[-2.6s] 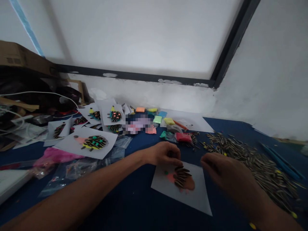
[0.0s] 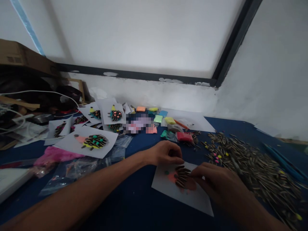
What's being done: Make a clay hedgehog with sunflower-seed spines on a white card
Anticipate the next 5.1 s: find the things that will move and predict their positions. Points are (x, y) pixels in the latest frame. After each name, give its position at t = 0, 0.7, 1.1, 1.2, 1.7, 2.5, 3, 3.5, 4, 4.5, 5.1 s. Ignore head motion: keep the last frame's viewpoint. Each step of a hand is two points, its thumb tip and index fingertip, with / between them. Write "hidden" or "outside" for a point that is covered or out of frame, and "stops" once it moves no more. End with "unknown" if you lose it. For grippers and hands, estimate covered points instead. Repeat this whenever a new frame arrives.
striped sunflower seed: hidden hidden hidden hidden hidden (207, 162) (210, 157) (197, 181) (192, 180) (190, 179) (189, 179)
left hand: (185, 164)/(180, 162) (185, 164)/(181, 162) (184, 164)/(180, 163) (184, 164)/(181, 162) (178, 159)/(183, 158) (178, 159)/(180, 159) (178, 159)/(180, 160) (181, 161)/(180, 160) stops
right hand: (196, 176)/(191, 181) (192, 176)/(190, 182) (187, 178)/(188, 182) (193, 174)/(193, 179) (211, 158)/(205, 156) (214, 163)/(209, 166) (214, 163)/(214, 167) (200, 178)/(200, 185) (197, 179)/(195, 185) (192, 178)/(195, 186) (190, 176)/(193, 188)

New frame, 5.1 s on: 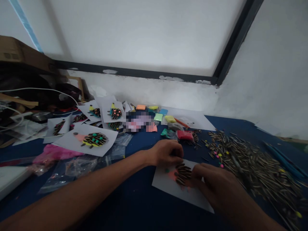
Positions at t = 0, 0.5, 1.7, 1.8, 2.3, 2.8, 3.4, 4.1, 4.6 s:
striped sunflower seed: hidden hidden (208, 163) (208, 164) (196, 178) (191, 179) (189, 180) hidden hidden
right hand: (191, 174)/(193, 186) (209, 162)/(208, 168) (213, 165)/(209, 170) (213, 164)/(211, 170) (201, 177)/(200, 185) (194, 179)/(193, 186) (192, 178)/(186, 185) (205, 168)/(205, 176) unknown

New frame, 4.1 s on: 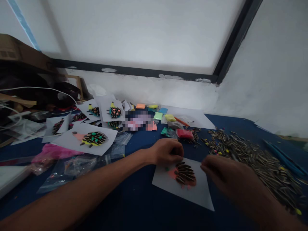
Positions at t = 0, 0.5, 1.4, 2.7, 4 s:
striped sunflower seed: hidden hidden hidden (211, 168) (187, 178)

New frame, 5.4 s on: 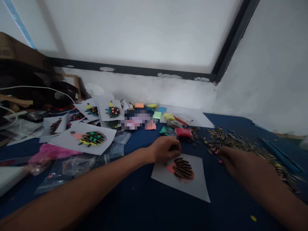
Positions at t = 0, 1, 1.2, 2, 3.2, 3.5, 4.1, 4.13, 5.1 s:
striped sunflower seed: hidden hidden (210, 155) (196, 167) (191, 169) stops
right hand: (221, 156)/(218, 158) (212, 156)/(207, 157) (212, 157)/(213, 160) (199, 166)/(197, 172) (197, 168)/(193, 175) (195, 169)/(193, 178) (219, 154)/(212, 153) (221, 154)/(213, 153) (214, 154)/(214, 156)

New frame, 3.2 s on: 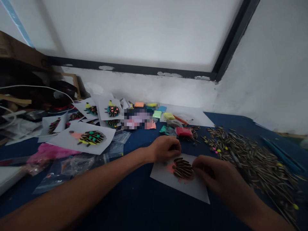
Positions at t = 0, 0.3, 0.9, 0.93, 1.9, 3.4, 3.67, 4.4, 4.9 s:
right hand: (197, 168)/(194, 174) (195, 168)/(193, 177) (219, 154)/(212, 152) (221, 154)/(214, 152) (214, 153)/(214, 155) (207, 154)/(201, 155) (203, 151)/(196, 150) (205, 151)/(198, 152) (203, 161)/(201, 166)

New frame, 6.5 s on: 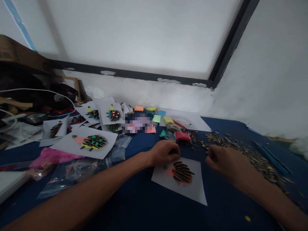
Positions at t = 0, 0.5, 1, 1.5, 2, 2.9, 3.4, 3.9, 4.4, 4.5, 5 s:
striped sunflower seed: (207, 153) (185, 134) (171, 108) (176, 119) (201, 162) (193, 175) (191, 176) stops
right hand: (210, 157)/(213, 162) (186, 133)/(187, 136) (173, 110)/(174, 112) (177, 120)/(178, 121) (203, 163)/(203, 167) (199, 176)/(193, 177) (195, 176)/(191, 181) (196, 177)/(191, 184) (212, 165)/(208, 167) (218, 166)/(214, 167) (223, 168)/(219, 168)

